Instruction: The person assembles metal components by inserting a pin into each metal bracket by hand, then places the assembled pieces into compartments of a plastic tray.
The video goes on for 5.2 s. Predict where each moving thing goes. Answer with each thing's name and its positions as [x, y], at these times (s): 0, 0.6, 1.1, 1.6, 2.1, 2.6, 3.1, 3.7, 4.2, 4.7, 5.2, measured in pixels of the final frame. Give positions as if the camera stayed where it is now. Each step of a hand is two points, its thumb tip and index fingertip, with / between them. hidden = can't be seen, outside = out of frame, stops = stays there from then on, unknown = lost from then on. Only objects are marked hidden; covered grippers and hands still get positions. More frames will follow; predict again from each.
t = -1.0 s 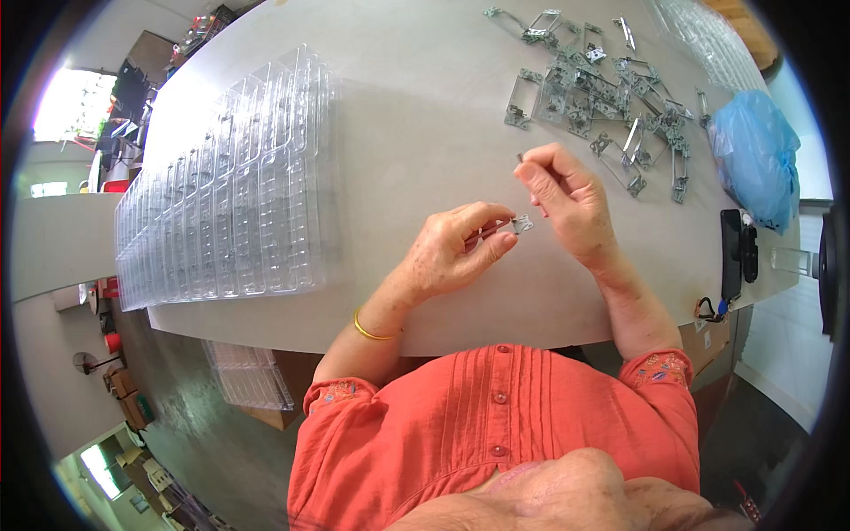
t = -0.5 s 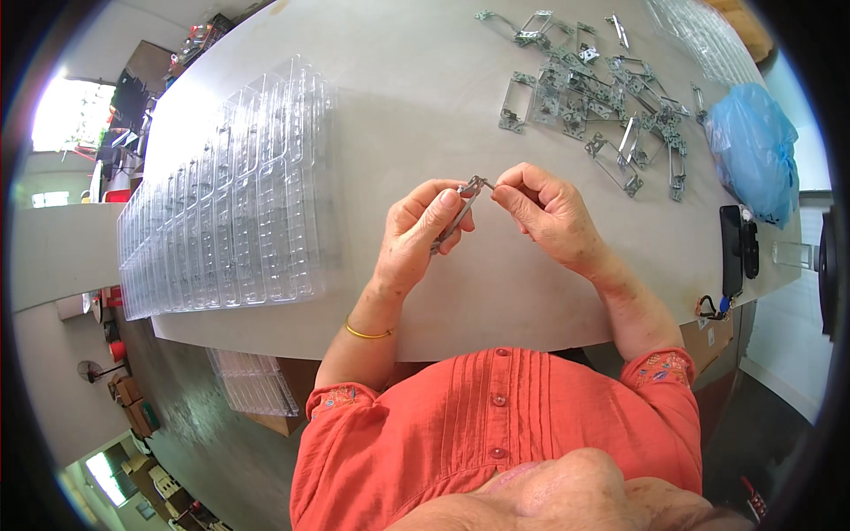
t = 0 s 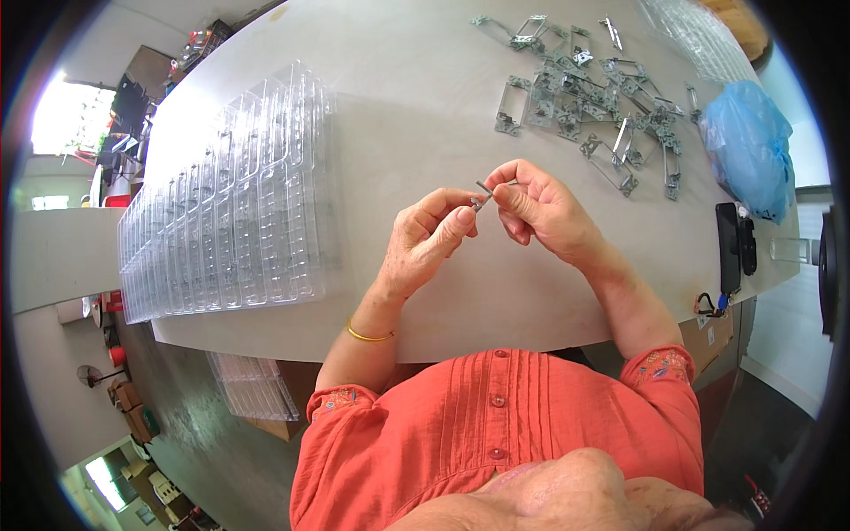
metal bracket with wire loop: [467, 210] [491, 229] [455, 213] [473, 213] [447, 191] [469, 193] [466, 187] [469, 193] [486, 208] [458, 185] [458, 189]
small L-shaped metal pin tool: [489, 192] [492, 193] [482, 192] [484, 201] [487, 187] [500, 171] [497, 174] [494, 177] [501, 170] [492, 168] [492, 172]
left hand: [467, 208]/[477, 203] [490, 235]/[478, 222] [448, 189]/[456, 197] [477, 220]/[473, 198] [452, 209]/[434, 162] [446, 198]/[455, 183] [449, 195]/[462, 204] [462, 207]/[465, 211] [476, 222]/[474, 221] [438, 191]/[451, 200] [447, 196]/[457, 205]
right hand: [498, 184]/[490, 189] [497, 190]/[495, 204] [488, 197]/[490, 205] [489, 196]/[491, 208] [494, 189]/[491, 200] [506, 182]/[507, 184] [504, 184]/[508, 186] [503, 179]/[501, 176] [505, 178]/[499, 177] [501, 179]/[498, 183] [502, 176]/[501, 186]

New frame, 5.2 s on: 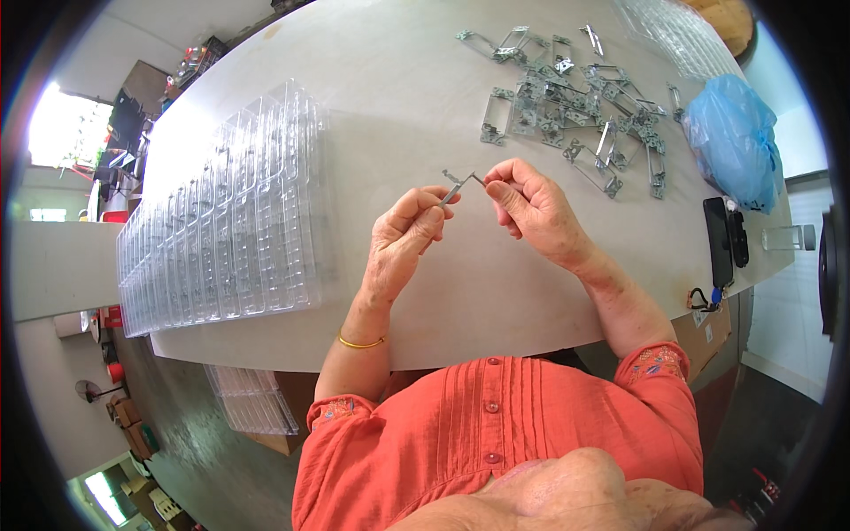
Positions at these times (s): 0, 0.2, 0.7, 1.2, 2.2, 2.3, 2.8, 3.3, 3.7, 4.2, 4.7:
metal bracket with wire loop: [448, 198] [459, 203] [471, 226] [451, 198] [438, 189] [446, 192] [453, 197] [449, 201] [456, 195] [460, 179] [251, 236]
small L-shaped metal pin tool: [479, 181] [483, 182] [491, 178] [478, 193] [485, 196] [496, 176] [479, 197] [483, 186] [493, 182] [494, 170] [486, 172]
left hand: [437, 205]/[447, 214] [444, 212]/[453, 221] [464, 233]/[464, 240] [435, 203]/[448, 213] [434, 200]/[438, 197] [436, 202]/[441, 198] [432, 204]/[441, 189] [438, 205]/[437, 194] [462, 219]/[455, 216] [461, 206]/[459, 205] [259, 265]/[256, 259]
right hand: [490, 184]/[489, 193] [493, 177]/[488, 184] [494, 182]/[493, 198] [489, 197]/[487, 203] [495, 204]/[495, 214] [498, 190]/[495, 201] [484, 202]/[482, 211] [485, 195]/[485, 204] [492, 189]/[493, 198] [493, 177]/[492, 187] [488, 178]/[488, 187]

